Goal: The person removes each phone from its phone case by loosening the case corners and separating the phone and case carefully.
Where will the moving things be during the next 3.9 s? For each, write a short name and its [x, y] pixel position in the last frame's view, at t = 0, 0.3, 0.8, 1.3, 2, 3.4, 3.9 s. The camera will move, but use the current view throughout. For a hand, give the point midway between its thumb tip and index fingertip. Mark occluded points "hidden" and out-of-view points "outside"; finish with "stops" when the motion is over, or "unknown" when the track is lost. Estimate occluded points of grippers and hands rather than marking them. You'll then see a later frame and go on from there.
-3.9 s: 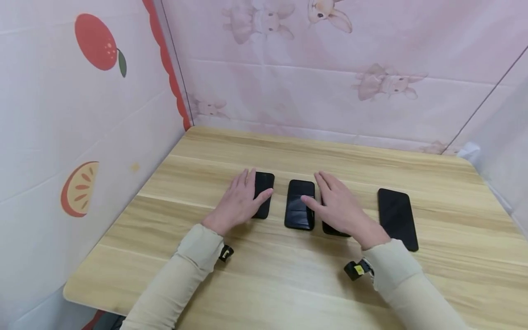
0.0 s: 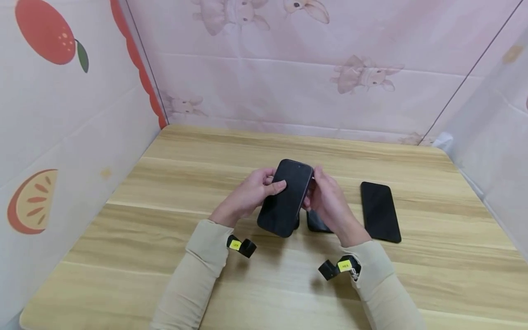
black smartphone with pink edge: [285, 198] [277, 186] [272, 179] [275, 176] stops
black phone case: [285, 198] [277, 186] [272, 179] [275, 176] stops
left hand: [284, 180] [274, 170] [265, 163] [265, 162] [265, 166] [270, 169] [268, 169]
right hand: [303, 173] [285, 186] [281, 197] [282, 192] [281, 192] [290, 184] [286, 185]

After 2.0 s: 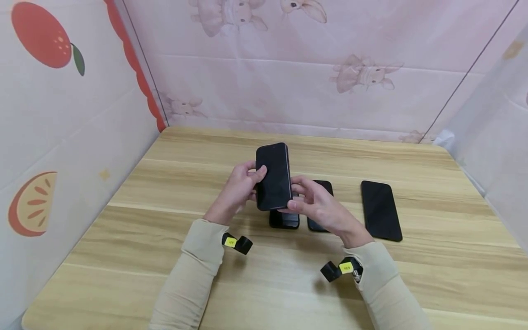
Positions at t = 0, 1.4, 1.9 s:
right hand: [280, 192] [289, 184] [286, 186]

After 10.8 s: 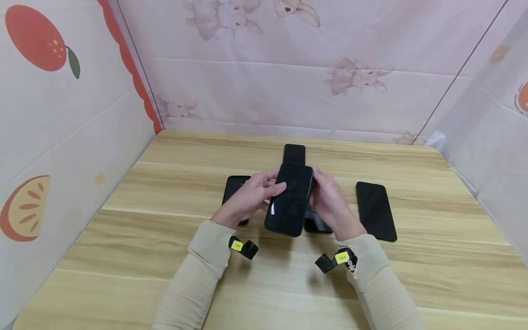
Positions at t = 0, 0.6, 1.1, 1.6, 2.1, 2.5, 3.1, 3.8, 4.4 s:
black smartphone: [289, 200] [276, 184] [279, 178] [276, 177] [275, 176] [275, 176] [280, 180] stops
black phone case: [289, 200] [276, 184] [279, 178] [276, 177] [275, 177] [275, 177] [280, 181] stops
left hand: [285, 182] [267, 169] [270, 174] [266, 173] [266, 173] [266, 172] [270, 175] stops
right hand: [305, 167] [281, 193] [282, 191] [281, 191] [281, 192] [282, 194] [283, 192] [287, 189] [287, 188]

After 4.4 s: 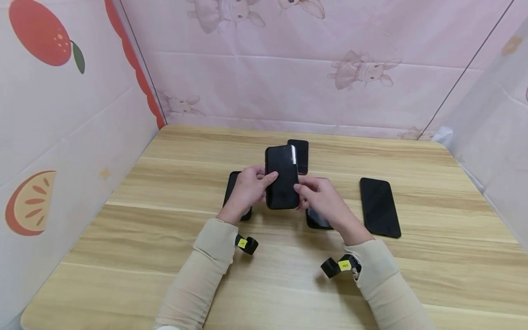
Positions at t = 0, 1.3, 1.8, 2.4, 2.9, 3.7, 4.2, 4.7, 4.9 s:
black smartphone: [282, 177] [287, 175] [299, 172] [316, 165] [326, 159] [328, 159] [326, 160] stops
black phone case: [281, 178] [283, 176] [277, 176] [274, 184] [274, 191] [274, 194] [274, 195] [275, 196] [277, 198]
left hand: [272, 173] [274, 172] [270, 171] [264, 177] [264, 183] [263, 182] [262, 191] [264, 188] [274, 182]
right hand: [289, 184] [297, 184] [308, 182] [324, 171] [333, 164] [335, 161] [334, 164] [338, 160] [337, 166]

